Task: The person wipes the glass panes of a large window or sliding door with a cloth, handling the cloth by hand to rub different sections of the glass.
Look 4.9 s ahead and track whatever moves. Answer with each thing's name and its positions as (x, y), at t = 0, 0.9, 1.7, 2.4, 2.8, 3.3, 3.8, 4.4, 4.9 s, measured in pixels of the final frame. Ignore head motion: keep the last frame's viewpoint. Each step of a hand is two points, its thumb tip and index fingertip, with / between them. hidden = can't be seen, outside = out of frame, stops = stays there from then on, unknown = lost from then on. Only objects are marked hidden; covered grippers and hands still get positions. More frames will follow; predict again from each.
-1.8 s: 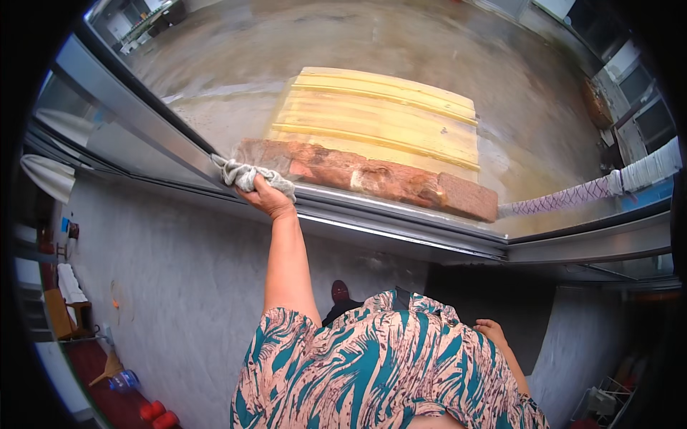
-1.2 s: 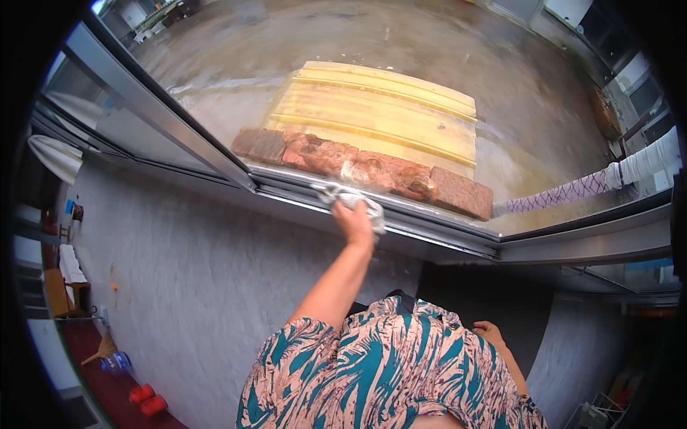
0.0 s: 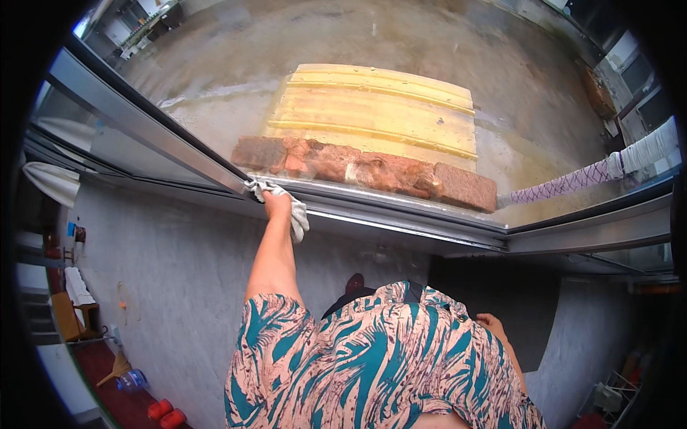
grey-white cloth: (283, 204) (308, 206) (239, 138) (485, 75) hidden (594, 150) hidden (594, 149) (586, 100)
left hand: (286, 196)/(266, 188) (307, 195)/(292, 195) (254, 130)/(220, 127) (454, 116)/(480, 110) unknown
right hand: (477, 322)/(476, 316) (467, 335)/(467, 329) (467, 327)/(468, 322) (459, 307)/(461, 300) (452, 309)/(456, 303) (450, 301)/(453, 296) (451, 317)/(453, 313) (451, 325)/(452, 320) (455, 322)/(456, 316)

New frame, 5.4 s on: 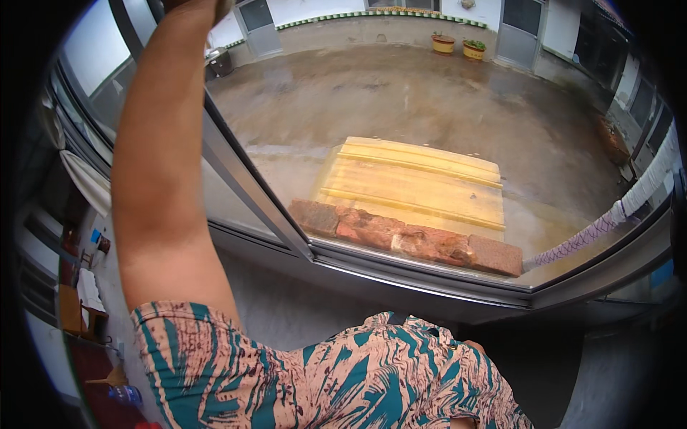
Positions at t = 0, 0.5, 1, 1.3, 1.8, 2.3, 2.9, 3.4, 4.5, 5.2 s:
grey-white cloth: (451, 101) (372, 164) (287, 285) (295, 342) (299, 335) (283, 306) (257, 262) (239, 230) (242, 222) (281, 193)
metal-framed sliding glass window panel: (107, 91) (107, 91) (107, 91) (139, 142) (148, 159) (217, 150) (341, 142) (355, 145) (400, 107) outside
right hand: (456, 350)/(458, 345) (421, 318)/(419, 308) (315, 262)/(301, 251) (285, 228)/(284, 218) (302, 225)/(302, 218) (394, 260)/(386, 248) (504, 284)/(498, 274) (554, 284)/(552, 277) (634, 249)/(651, 235) (556, 280)/(556, 267)

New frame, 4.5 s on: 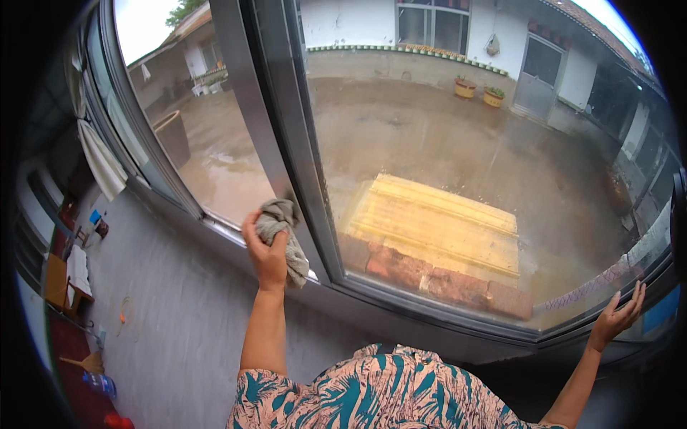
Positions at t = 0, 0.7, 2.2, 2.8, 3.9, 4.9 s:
grey-white cloth: (282, 236) (348, 216) (297, 142) hidden hidden (664, 231)
metal-framed sliding glass window panel: (467, 161) (519, 49) stops
left hand: (283, 229)/(265, 211) (375, 227)/(348, 200) (318, 162)/(297, 126) unknown
right hand: (625, 294)/(639, 282) (566, 317)/(568, 305) unknown

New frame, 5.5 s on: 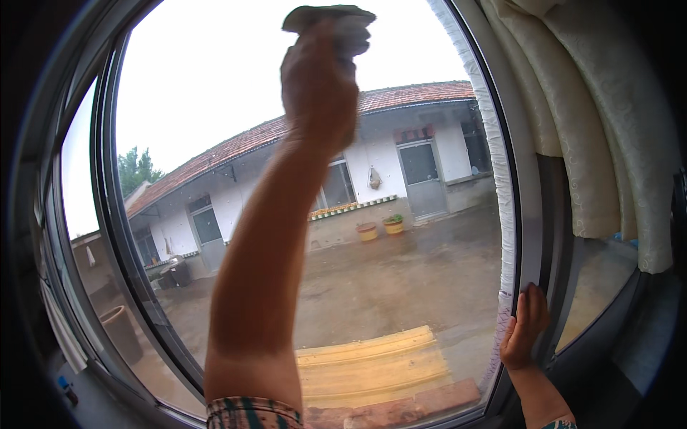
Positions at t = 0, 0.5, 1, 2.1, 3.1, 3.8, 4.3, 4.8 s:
grey-white cloth: (333, 30) (231, 62) (108, 208) (269, 163) (436, 355) (474, 290) (482, 402) (498, 421)
left hand: (342, 58)/(335, 32) (253, 40)/(268, 25) (110, 211)/(101, 205) (286, 204)/(260, 160) (433, 385)/(425, 346) outside outside outside
right hand: (516, 318)/(523, 294) (520, 318)/(528, 292) (526, 317)/(532, 290) (522, 316)/(530, 290) (420, 398)/(421, 383) (466, 312)/(472, 277) (478, 409)/(482, 397) (502, 412)/(516, 403)

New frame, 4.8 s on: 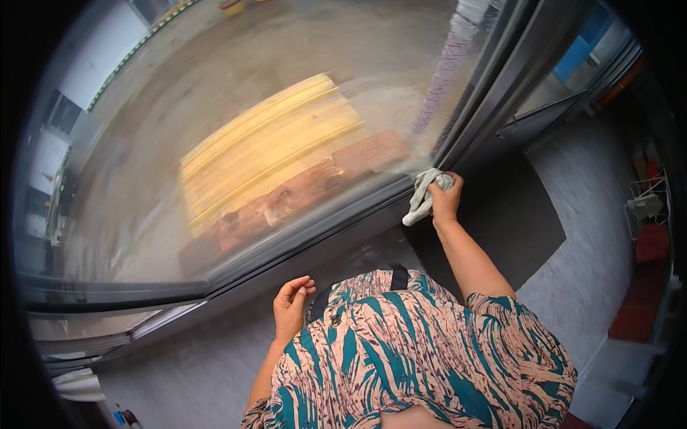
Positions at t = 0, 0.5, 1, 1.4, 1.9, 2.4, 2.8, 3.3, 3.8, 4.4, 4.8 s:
grey-white cloth: (426, 193) (410, 198) (341, 220) (295, 235) (270, 224) (246, 200) hidden hidden (318, 167) hidden (296, 157)
left hand: (304, 288)/(307, 279) (203, 273)/(169, 275) (90, 194)/(51, 206) (92, 167)/(43, 199) (98, 141)/(55, 173) (117, 136)/(72, 168) (130, 123)/(83, 150) (135, 119)/(86, 145) (132, 118)/(96, 129) (124, 130)/(92, 141) (123, 128)/(93, 139)
right hand: (429, 183)/(443, 174) (415, 184)/(430, 184) (346, 205)/(347, 203) (294, 216)/(285, 219) (262, 195)/(242, 206) (241, 157)/(223, 174) unknown

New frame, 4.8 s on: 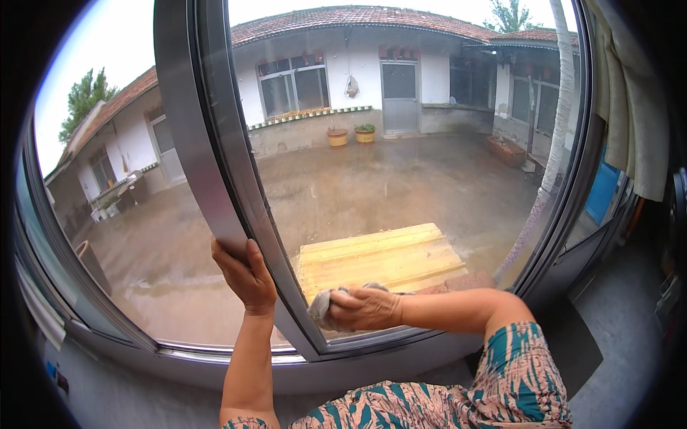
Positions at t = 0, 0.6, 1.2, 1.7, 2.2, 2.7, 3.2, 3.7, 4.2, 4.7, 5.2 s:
grey-white cloth: (338, 305) (404, 64) (343, 343) (419, 204) (410, 276) (495, 285) (393, 355) (343, 366) (476, 319) (488, 315) (384, 349)
left hand: (251, 243)/(222, 233) (246, 243)/(215, 233) (260, 226)/(222, 219) (246, 232)/(213, 225) (239, 234)/(213, 226) (228, 237)/(200, 230) (246, 231)/(212, 225) (249, 231)/(210, 222) (166, 247)/(156, 243) (162, 266)/(149, 265) (213, 243)/(184, 238)
right hand: (343, 312)/(327, 310) (409, 76)/(403, 46) (345, 356)/(330, 349) (433, 219)/(426, 204) (411, 288)/(412, 275) (497, 286)/(505, 276) (404, 339)/(406, 335) (350, 349)/(344, 349) (485, 301)/(480, 302) (498, 304)/(506, 303) (403, 333)/(390, 332)

